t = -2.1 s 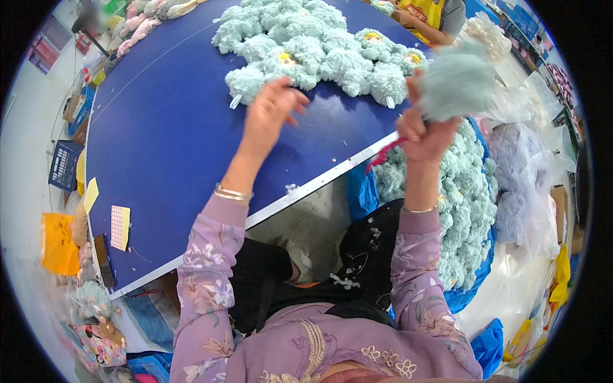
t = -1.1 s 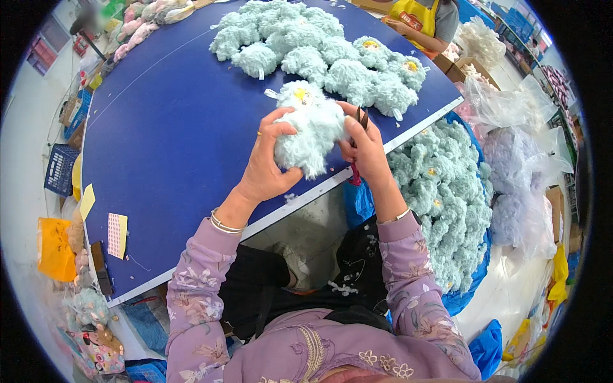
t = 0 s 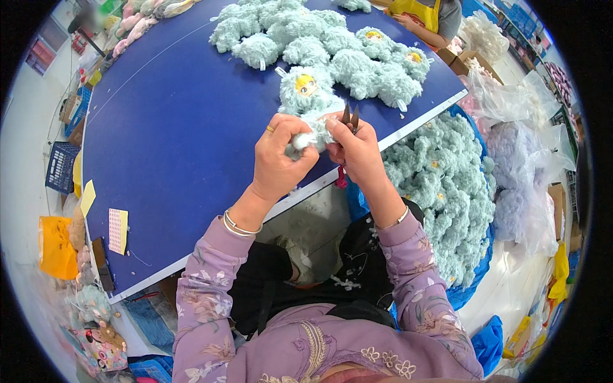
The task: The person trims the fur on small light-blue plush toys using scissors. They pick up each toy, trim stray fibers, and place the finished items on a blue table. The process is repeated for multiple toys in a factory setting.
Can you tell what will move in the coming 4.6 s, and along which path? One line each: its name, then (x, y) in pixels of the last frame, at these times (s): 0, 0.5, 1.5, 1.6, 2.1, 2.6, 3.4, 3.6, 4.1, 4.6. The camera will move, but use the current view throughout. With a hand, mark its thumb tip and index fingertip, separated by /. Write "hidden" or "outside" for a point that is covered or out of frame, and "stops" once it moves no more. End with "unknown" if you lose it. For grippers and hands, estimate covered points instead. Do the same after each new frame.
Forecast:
thread snips with pink cord: (351, 120) (367, 112) hidden hidden hidden (364, 111) (468, 117) hidden hidden hidden
light-blue plush doll: (314, 127) (315, 131) (319, 116) (384, 91) hidden hidden hidden hidden hidden hidden
light-blue plush doll: (306, 88) (306, 88) (306, 88) (306, 88) (309, 92) (324, 113) (524, 91) (511, 178) hidden hidden
light-blue plush doll: (397, 87) (397, 87) (397, 87) (397, 87) (397, 87) (397, 87) (397, 87) (397, 87) (399, 89) (343, 117)
left hand: (308, 143)/(305, 131) (298, 133)/(296, 124) (316, 150)/(320, 144) (306, 129)/(314, 117) (325, 130)/(325, 106) (309, 120)/(314, 115) (276, 100)/(286, 98) (285, 104)/(294, 103) (303, 114)/(310, 114) (316, 121)/(315, 102)
right hand: (331, 122)/(324, 126) (355, 107)/(337, 109) (328, 131)/(333, 116) (389, 108)/(369, 92) (334, 117)/(332, 101) (342, 115)/(334, 110) (484, 105)/(461, 89) (403, 90)/(420, 84) (410, 94)/(396, 91) (372, 97)/(347, 108)

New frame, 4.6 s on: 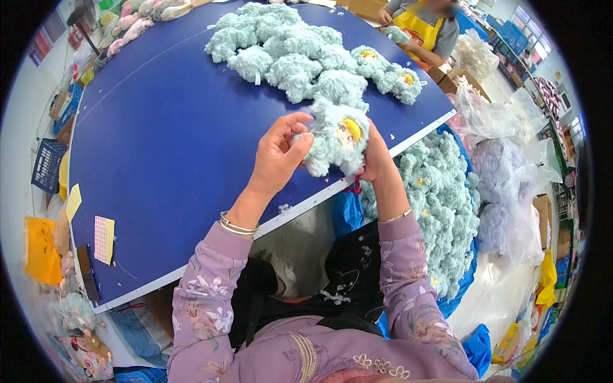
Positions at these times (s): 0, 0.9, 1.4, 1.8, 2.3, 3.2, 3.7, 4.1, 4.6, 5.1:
thread snips with pink cord: hidden (358, 126) (358, 133) (361, 128) (359, 129) (363, 125) (365, 124) (371, 118) (473, 147) (361, 119)
light-blue plush doll: (336, 137) (321, 133) (318, 137) (320, 140) (306, 122) hidden hidden hidden hidden hidden
light-blue plush doll: (340, 89) (340, 89) (340, 89) (340, 89) (340, 89) (344, 97) (337, 115) (338, 115) (505, 111) hidden
light-blue plush doll: (250, 64) (250, 64) (250, 64) (250, 64) (250, 64) (250, 64) (250, 64) (250, 64) (253, 77) (294, 83)
left hand: (310, 140)/(309, 121) (319, 144)/(314, 135) (314, 135)/(313, 130) (307, 130)/(309, 131) (311, 147)/(310, 138) (325, 128)/(324, 105) (334, 137)/(331, 123) (323, 133)/(329, 123) (276, 86)/(256, 68) (288, 104)/(281, 82)
right hand: (364, 117)/(338, 127) (342, 123)/(335, 129) (337, 133)/(330, 131) (342, 134)/(330, 130) (343, 141)/(333, 130) (356, 116)/(361, 100) (347, 126)/(344, 120) (356, 120)/(343, 116) (498, 151)/(488, 128) (344, 115)/(342, 110)

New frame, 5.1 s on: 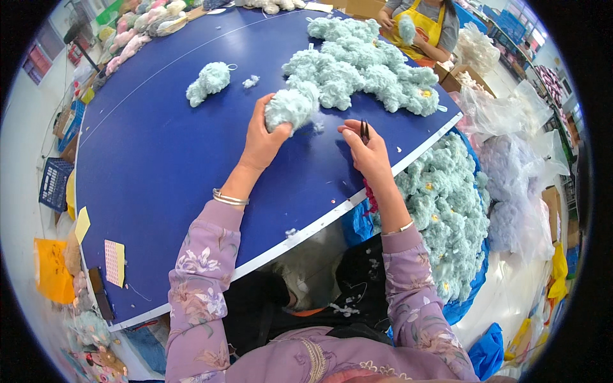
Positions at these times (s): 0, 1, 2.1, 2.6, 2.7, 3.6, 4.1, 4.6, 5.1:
thread snips with pink cord: (365, 133) hidden (360, 148) (366, 145) (357, 141) (362, 149) (354, 155) (386, 138) (379, 136)
light-blue plush doll: (291, 107) (340, 123) hidden hidden hidden hidden hidden hidden hidden
light-blue plush doll: (209, 82) (209, 82) (209, 82) (209, 82) (209, 82) (331, 156) (329, 156) (350, 137) hidden
left hand: (289, 123)/(280, 99) (293, 118)/(315, 124) (183, 372)/outside (204, 20)/(205, 8) (217, 47)/(203, 39) (308, 129)/(319, 124) (315, 133)/(322, 135) (329, 152)/(336, 149) (348, 109)/(342, 81)
right hand: (346, 131)/(344, 124) (353, 146)/(353, 138) (341, 146)/(340, 149) (347, 144)/(345, 147) (338, 142)/(335, 144) (344, 151)/(344, 153) (330, 160)/(338, 145) (369, 135)/(365, 124) (364, 132)/(361, 128)

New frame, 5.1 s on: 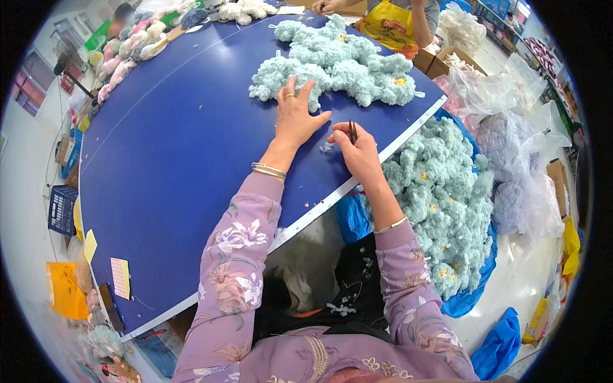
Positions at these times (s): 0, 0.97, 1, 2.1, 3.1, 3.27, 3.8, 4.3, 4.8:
thread snips with pink cord: (352, 133) (343, 143) (344, 141) (350, 143) (394, 136) (368, 134) (351, 130) (348, 135) (415, 135)
light-blue plush doll: (306, 81) (306, 125) (306, 125) (306, 125) (458, 108) (430, 168) hidden hidden hidden
light-blue plush doll: (271, 78) (271, 78) (271, 78) (271, 78) (274, 75) (279, 75) (319, 120) (311, 128) (389, 87)
left hand: (322, 110)/(311, 83) (303, 124)/(298, 140) (302, 123)/(298, 140) (289, 122)/(289, 118) (276, 90)/(257, 72) (284, 98)/(271, 78) (324, 149)/(317, 138) (303, 153)/(311, 136) (299, 145)/(300, 129)
right hand: (336, 131)/(334, 127) (319, 149)/(324, 138) (320, 147)/(324, 138) (327, 146)/(332, 138) (405, 113)/(374, 107) (357, 126)/(342, 127) (328, 131)/(335, 124) (330, 139)/(324, 141) (424, 118)/(406, 117)

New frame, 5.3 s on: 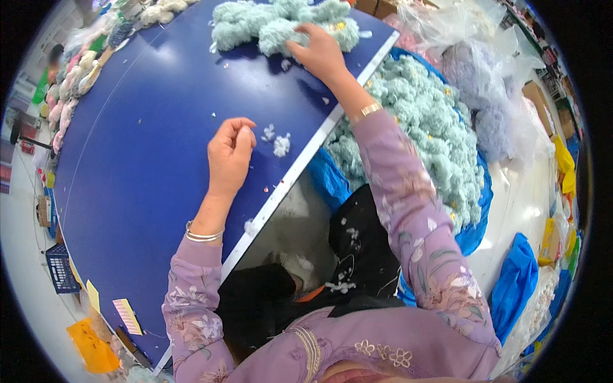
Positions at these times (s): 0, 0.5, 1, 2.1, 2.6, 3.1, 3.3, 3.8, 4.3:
thread snips with pink cord: (322, 71) (289, 68) (293, 109) (292, 99) (377, 69) hidden hidden hidden (308, 84)
light-blue plush doll: (284, 36) (255, 68) (246, 128) (235, 127) (467, 32) hidden hidden hidden hidden
light-blue plush doll: (338, 32) (338, 32) (338, 32) (338, 32) (338, 32) (327, 24) (330, 23) (258, 108) (260, 104)
left hand: (245, 126)/(251, 127) (236, 121)/(232, 106) (237, 126)/(241, 109) (217, 117)/(239, 108) (218, 113)/(239, 109) (233, 117)/(246, 120) (238, 117)/(250, 120) (242, 118)/(238, 104) (258, 123)/(248, 108)
right hand: (290, 42)/(300, 28) (271, 84)/(276, 89) (269, 131)/(279, 128) (272, 103)/(266, 111) (379, 36)/(363, 37) (327, 31)/(348, 24) (331, 27)/(351, 14) (282, 116)/(259, 77) (282, 95)/(285, 81)

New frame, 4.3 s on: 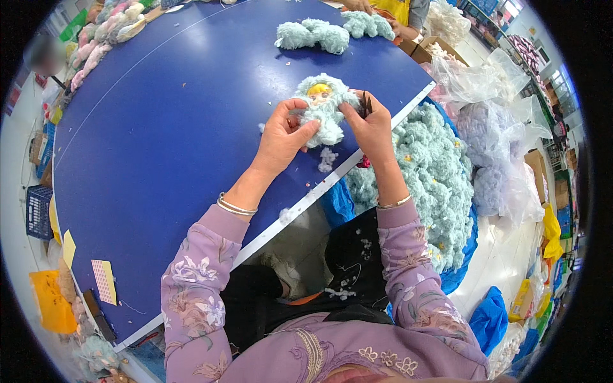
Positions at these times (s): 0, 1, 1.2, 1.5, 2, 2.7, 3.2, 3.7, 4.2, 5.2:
thread snips with pink cord: (365, 105) (375, 105) (364, 106) (349, 116) (416, 111) (389, 123) (371, 131) (361, 118) (349, 103) (440, 89)
light-blue plush doll: (323, 107) (332, 103) (321, 106) (315, 107) (378, 68) hidden hidden hidden hidden hidden
light-blue plush doll: (330, 37) (330, 37) (330, 37) (330, 37) (330, 37) (327, 34) (328, 106) (323, 117) (299, 96) (473, 25)
left hand: (316, 124)/(307, 107) (315, 131)/(305, 97) (318, 131)/(314, 116) (313, 129)/(308, 121) (297, 113)/(297, 104) (333, 139)/(340, 144) (305, 112)/(302, 98) (301, 111)/(299, 108) (291, 105)/(286, 109) (286, 100)/(295, 109)
right hand: (341, 107)/(345, 96) (356, 102)/(356, 111) (344, 105)/(346, 115) (327, 119)/(328, 112) (424, 92)/(414, 94) (330, 48)/(339, 34) (350, 97)/(340, 113) (333, 119)/(332, 119) (319, 107)/(330, 98) (458, 74)/(435, 62)

